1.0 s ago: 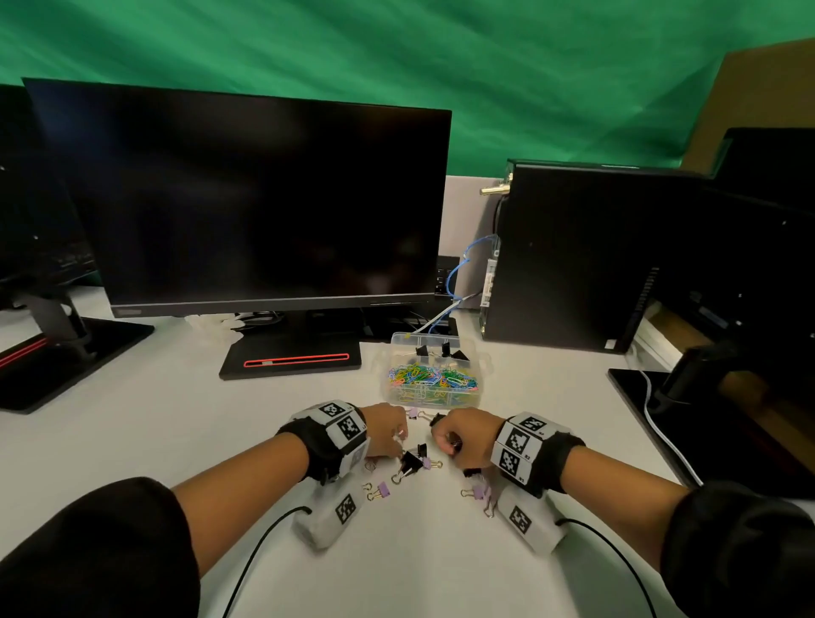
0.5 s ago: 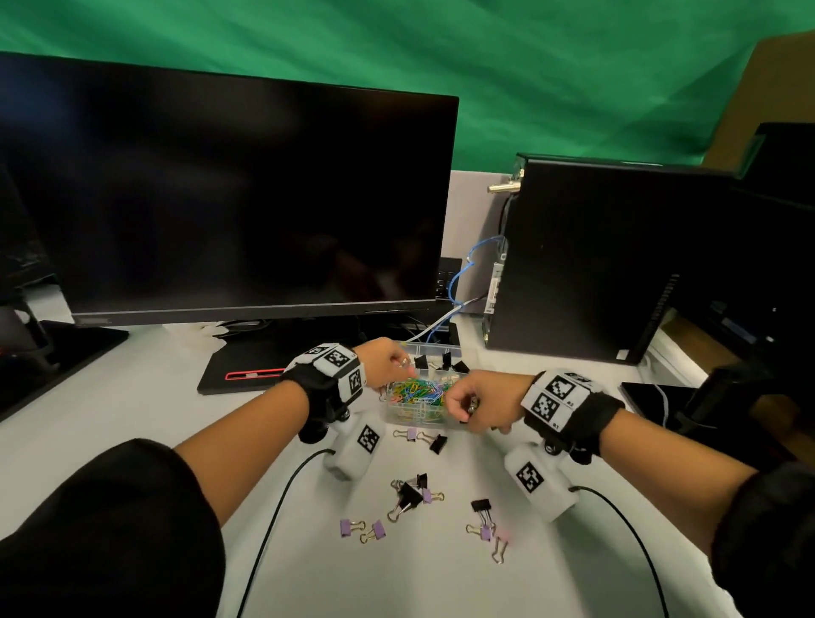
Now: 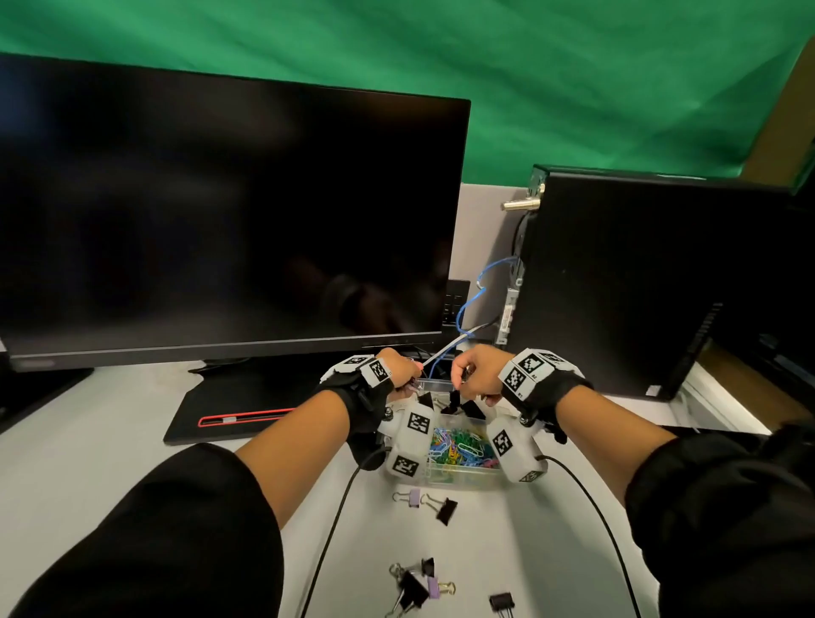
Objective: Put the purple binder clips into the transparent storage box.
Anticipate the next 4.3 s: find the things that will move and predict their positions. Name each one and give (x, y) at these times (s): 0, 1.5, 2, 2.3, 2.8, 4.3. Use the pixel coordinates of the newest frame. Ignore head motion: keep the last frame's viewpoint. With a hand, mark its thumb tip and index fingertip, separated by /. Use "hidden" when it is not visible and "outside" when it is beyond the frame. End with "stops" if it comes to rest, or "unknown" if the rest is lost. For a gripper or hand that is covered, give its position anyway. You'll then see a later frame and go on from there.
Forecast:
pink binder clip: outside outside outside outside hidden (492, 601)
black binder clip: (444, 510) (458, 547) (476, 579) (472, 584) hidden hidden
left hand: (417, 373)/(418, 375) (426, 557)/(430, 492) outside/(379, 518) outside/(429, 531) (410, 579)/(426, 559) (412, 393)/(423, 392)
right hand: (466, 391)/(458, 391) (478, 545)/(448, 536) outside/(485, 549) outside/(448, 543) outside/(461, 606) (465, 480)/(452, 477)

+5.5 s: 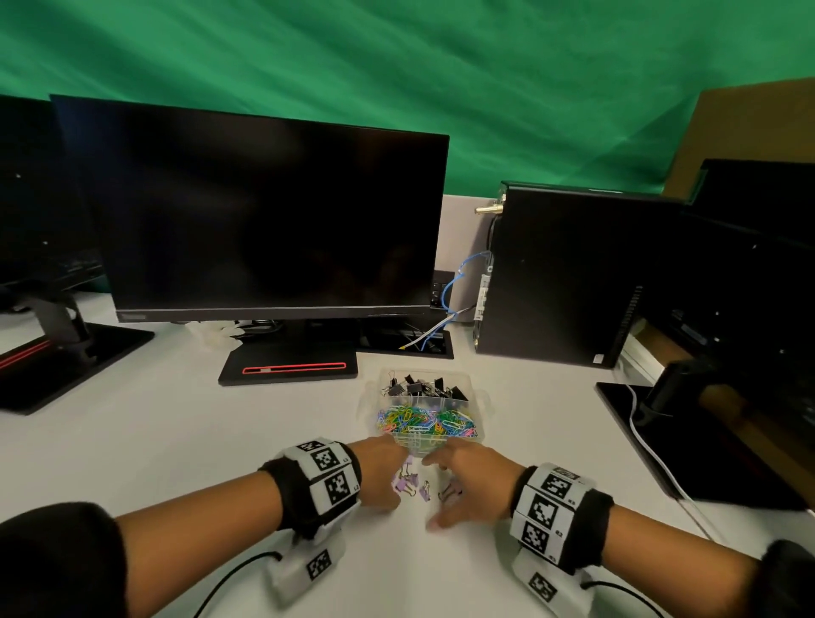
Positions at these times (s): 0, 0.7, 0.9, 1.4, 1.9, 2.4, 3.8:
left hand: (396, 495)/(398, 467) (405, 493)/(411, 468) (422, 512)/(420, 474) (412, 511)/(401, 513) (399, 512)/(394, 509) (410, 510)/(403, 487) (379, 475)/(386, 486)
right hand: (427, 521)/(421, 457) (438, 507)/(434, 507) (451, 507)/(449, 507) (456, 398)/(449, 400) (447, 437)/(440, 437) (447, 464)/(442, 472) (412, 501)/(437, 504)

